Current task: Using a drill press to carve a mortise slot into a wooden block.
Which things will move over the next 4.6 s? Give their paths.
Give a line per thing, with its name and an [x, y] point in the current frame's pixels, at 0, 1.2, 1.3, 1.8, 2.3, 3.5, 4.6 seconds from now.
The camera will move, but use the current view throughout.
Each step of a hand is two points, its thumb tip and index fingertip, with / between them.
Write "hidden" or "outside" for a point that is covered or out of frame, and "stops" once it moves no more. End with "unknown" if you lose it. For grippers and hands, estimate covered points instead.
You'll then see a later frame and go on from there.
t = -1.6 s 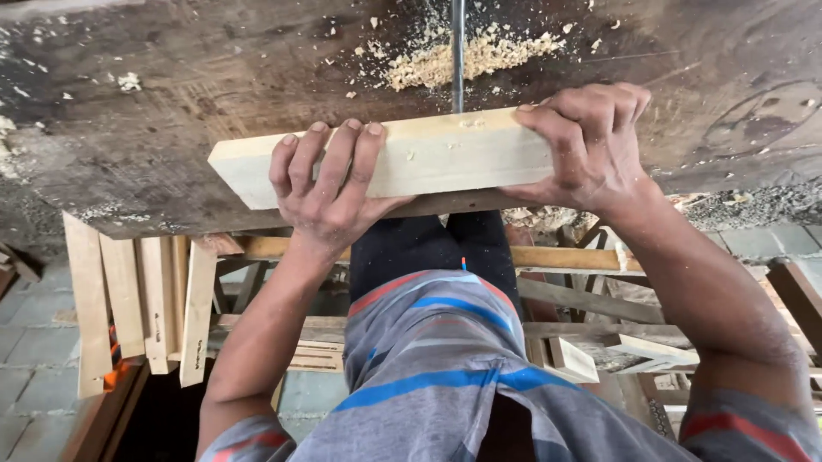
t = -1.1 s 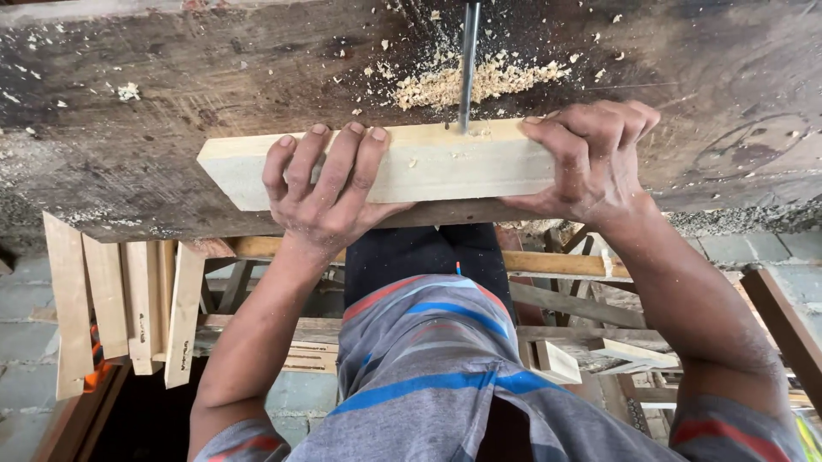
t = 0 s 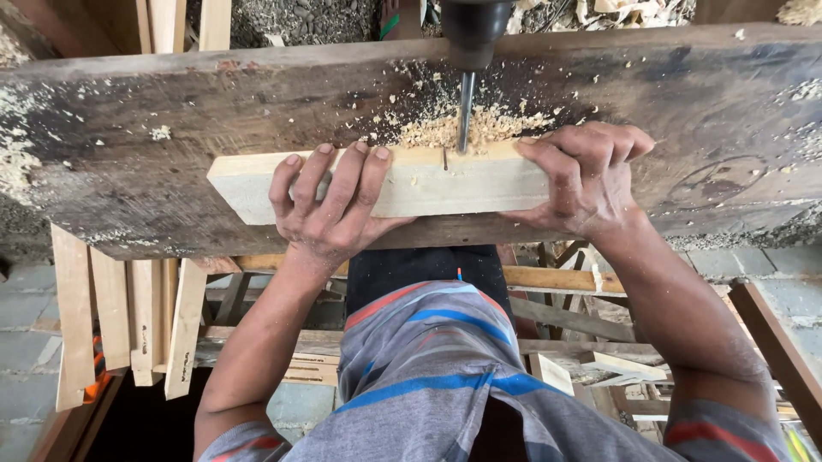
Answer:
pale wooden block: [424, 182] [415, 195] [410, 191] [411, 185] [405, 193] [400, 183] [419, 173]
left hand: [419, 205]/[381, 150] [417, 228]/[382, 167] [418, 222]/[380, 163] [417, 210]/[374, 156] [411, 227]/[383, 168] [402, 217]/[376, 156] [407, 207]/[375, 148]
right hand: [497, 222]/[530, 142] [488, 224]/[520, 167] [486, 221]/[523, 162] [496, 220]/[527, 142] [489, 230]/[522, 170] [483, 207]/[521, 155] [488, 211]/[517, 141]

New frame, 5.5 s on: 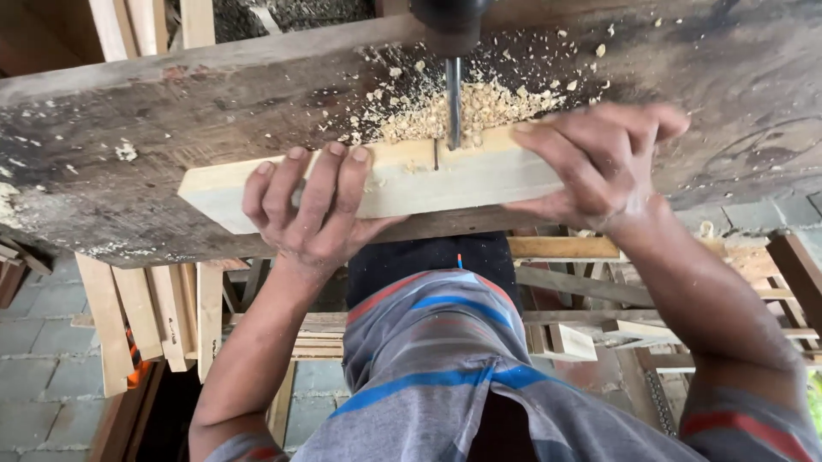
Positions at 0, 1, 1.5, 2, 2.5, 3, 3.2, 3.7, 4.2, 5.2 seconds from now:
pale wooden block: [417, 177] [413, 176] [407, 177] [422, 176] [404, 177] [481, 250] [508, 231] [513, 210] [499, 192] [502, 179]
left hand: [406, 214]/[361, 154] [406, 212]/[357, 149] [402, 212]/[354, 148] [408, 213]/[363, 152] [394, 213]/[346, 152] [496, 280]/[458, 230] [454, 283]/[401, 216] [445, 248]/[395, 198] [418, 228]/[394, 172] [393, 179]/[399, 161]
right hand: [501, 205]/[522, 127] [497, 208]/[531, 125] [489, 224]/[529, 119] [491, 204]/[538, 121] [474, 212]/[515, 125] [487, 290]/[501, 234] [533, 242]/[533, 195] [550, 234]/[577, 162] [544, 221]/[579, 150] [539, 206]/[587, 138]

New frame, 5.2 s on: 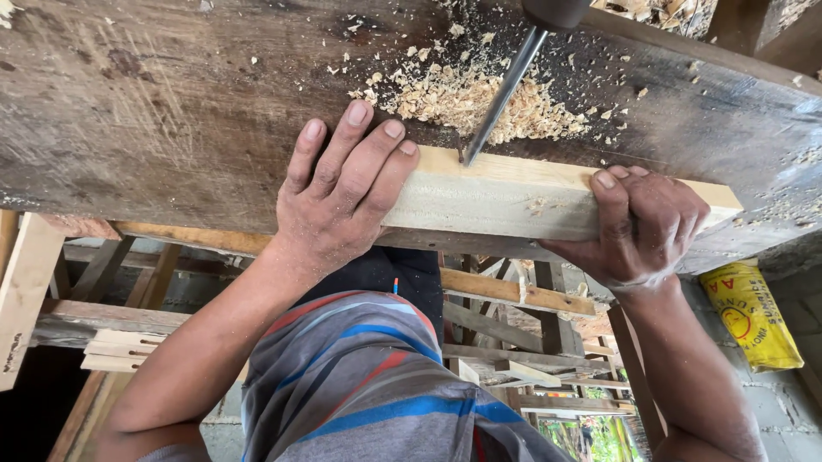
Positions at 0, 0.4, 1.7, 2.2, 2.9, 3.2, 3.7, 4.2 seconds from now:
pale wooden block: [516, 196] [517, 194] [508, 211] [511, 200] [517, 194] [527, 193] [542, 191] [534, 208]
left hand: [396, 165]/[411, 146] [400, 156]/[408, 145] [392, 179]/[403, 165] [390, 167]/[403, 153] [399, 141]/[400, 138] [395, 140]/[407, 130] [393, 133]/[413, 120] [388, 175]/[403, 156]
right hand: [534, 235]/[600, 177] [539, 234]/[603, 173] [527, 249]/[582, 191] [551, 250]/[613, 182] [557, 246]/[617, 180] [573, 242]/[632, 171] [572, 243]/[642, 164] [576, 261]/[633, 169]

